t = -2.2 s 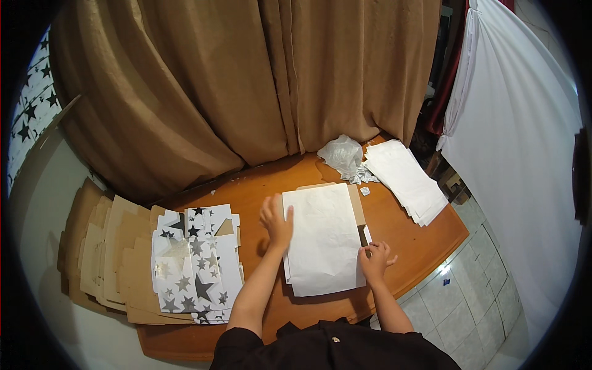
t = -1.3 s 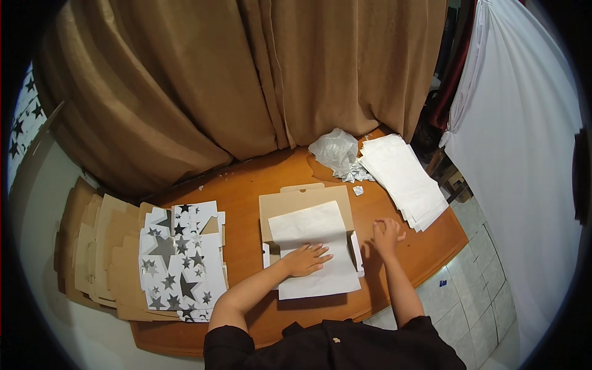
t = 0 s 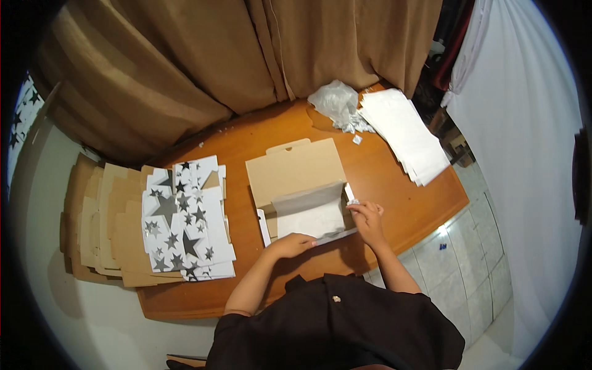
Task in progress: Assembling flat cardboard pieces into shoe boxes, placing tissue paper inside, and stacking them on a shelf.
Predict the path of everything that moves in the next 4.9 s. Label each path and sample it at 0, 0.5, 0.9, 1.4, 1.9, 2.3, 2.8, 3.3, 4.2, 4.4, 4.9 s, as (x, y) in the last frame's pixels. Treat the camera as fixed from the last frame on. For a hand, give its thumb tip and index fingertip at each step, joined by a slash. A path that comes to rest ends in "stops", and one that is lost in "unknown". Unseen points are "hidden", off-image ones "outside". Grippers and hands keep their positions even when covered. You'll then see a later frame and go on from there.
star-patterned shoe box: (303, 203) (298, 225) (294, 221) stops
white tissue paper sheet: (310, 216) (307, 232) (309, 231) (310, 228) (306, 230) (309, 237) (307, 230) (306, 232) (310, 238) stops
small silica gel packet: (353, 203) (336, 244) (338, 224) (340, 208) (326, 210) (343, 200) (333, 201) (336, 194) (314, 215) (319, 223) (323, 207)
left hand: (316, 244)/(312, 247) (300, 259)/(297, 252) (292, 242)/(287, 236) (296, 235)/(292, 231) (293, 221)/(291, 208) (291, 236)/(291, 234) (301, 237)/(304, 230) (295, 221)/(299, 211) (293, 253)/(302, 248) (292, 241)/(303, 234) (295, 238)/(293, 228)
right hand: (352, 217)/(349, 208) (332, 246)/(338, 245) (332, 234)/(341, 226) (335, 225)/(338, 212) (326, 231)/(325, 214) (330, 232)/(349, 199) (332, 218)/(338, 200) (339, 209)/(339, 197) (323, 227)/(319, 219) (330, 234)/(323, 225) (333, 221)/(324, 214)

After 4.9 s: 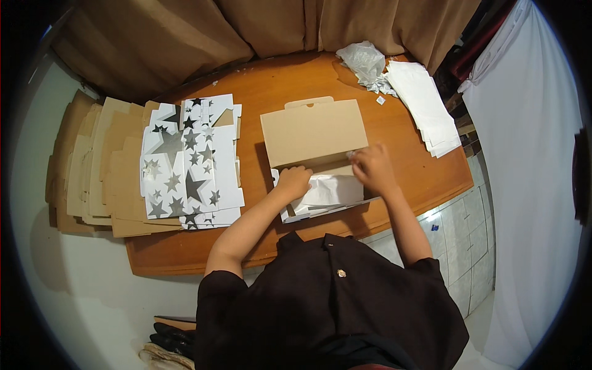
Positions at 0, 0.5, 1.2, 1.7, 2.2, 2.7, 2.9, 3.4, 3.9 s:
star-patterned shoe box: (319, 166) (319, 166) (319, 166) (319, 166) (319, 166) (323, 163) (324, 165) (328, 182) (325, 179)
small silica gel packet: (351, 155) (355, 164) (337, 148) (334, 154) (331, 165) (326, 186) (326, 186) (326, 186) hidden
left hand: (310, 188)/(308, 178) (307, 187)/(303, 180) (301, 172)/(302, 162) (308, 169)/(308, 169) (313, 196)/(312, 192) (305, 213)/(307, 198) (311, 217)/(313, 204) (307, 212)/(312, 207) (313, 215)/(313, 205)
right hand: (356, 172)/(348, 164) (363, 175)/(356, 172) (349, 163)/(342, 153) (342, 166)/(336, 158) (337, 174)/(333, 167) (375, 123)/(383, 122) (376, 127)/(388, 122) (376, 157)/(392, 134) (350, 203)/(378, 175)

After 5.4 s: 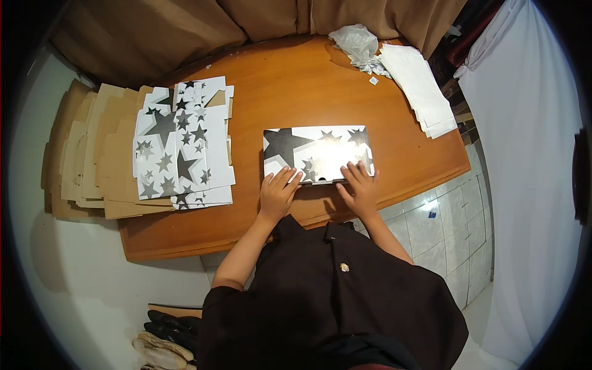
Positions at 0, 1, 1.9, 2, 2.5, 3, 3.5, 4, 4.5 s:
star-patterned shoe box: (317, 154) (316, 155) (304, 154) (300, 157) (299, 161) (249, 263) outside hidden hidden
left hand: (298, 187)/(299, 175) (314, 184)/(312, 177) (275, 176)/(266, 166) (269, 180)/(255, 169) (300, 212)/(293, 199) (306, 325)/(278, 303) outside unknown
right hand: (339, 187)/(343, 170) (333, 184)/(333, 179) (351, 162)/(353, 156) (349, 170)/(347, 164) (339, 200)/(338, 171) (353, 308)/(348, 256) outside unknown

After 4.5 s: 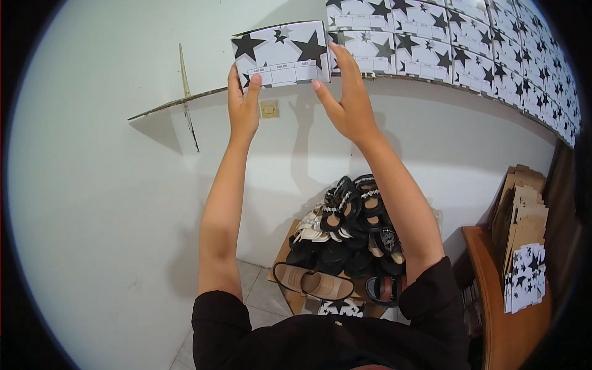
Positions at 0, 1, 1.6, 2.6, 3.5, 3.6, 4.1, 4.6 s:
star-patterned shoe box: (281, 55) (299, 55) (291, 44) (291, 44) hidden hidden hidden hidden
star-patterned foldable shoe box blank: (525, 277) (525, 277) (525, 277) (525, 277) (536, 267) (537, 267) (550, 277) hidden
left hand: (259, 74)/(243, 59) (314, 86)/(308, 67) (334, 293)/(333, 302) (476, 342)/(481, 338) (494, 320)/(508, 308) (496, 318)/(508, 308) (529, 277)/(532, 272) (544, 267)/(541, 272)
right hand: (319, 87)/(333, 48) (358, 132)/(366, 106) (389, 334)/(398, 323) (484, 350)/(492, 345) (498, 318)/(501, 319) (501, 316)/(502, 316) (517, 339)/(519, 337) unknown

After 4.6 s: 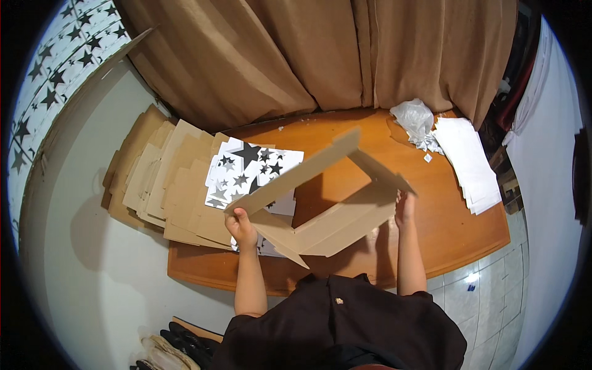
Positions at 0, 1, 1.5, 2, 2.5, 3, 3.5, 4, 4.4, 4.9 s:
star-patterned foldable shoe box blank: (319, 199) (323, 236) (331, 243) (345, 235) (350, 216) (340, 223) (341, 223) (344, 227) (337, 232) (336, 228)
left hand: (234, 211)/(243, 203) (262, 213)/(280, 209) (267, 200)/(285, 203) (292, 201)/(303, 207) (292, 205)/(294, 200) (297, 222)/(292, 202) (346, 217)/(343, 179) (327, 246)/(326, 201) (330, 254)/(324, 231) (287, 217)/(288, 203)
right hand: (405, 184)/(394, 179) (379, 216)/(374, 212) (395, 203)/(384, 208) (393, 191)/(387, 194) (409, 202)/(397, 196) (381, 233)/(385, 210) (383, 231)/(381, 212) (405, 233)/(395, 217) (396, 224)/(387, 211) (366, 237)/(383, 207)

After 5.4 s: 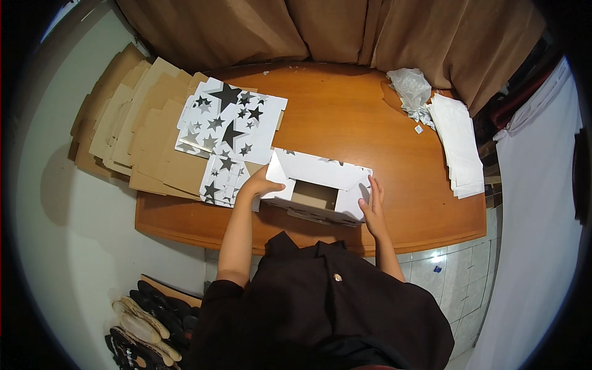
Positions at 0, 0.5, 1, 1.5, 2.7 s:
star-patterned foldable shoe box blank: (316, 186) (317, 186) (315, 187) (305, 160) (354, 171)
left hand: (285, 187)/(279, 167) (280, 181)/(270, 167) (269, 182)/(266, 172) (277, 177)/(259, 151) (338, 214)/(342, 206)
right hand: (352, 204)/(370, 178) (350, 203)/(367, 181) (349, 202)/(361, 183) (344, 192)/(354, 178) (404, 155)/(405, 154)

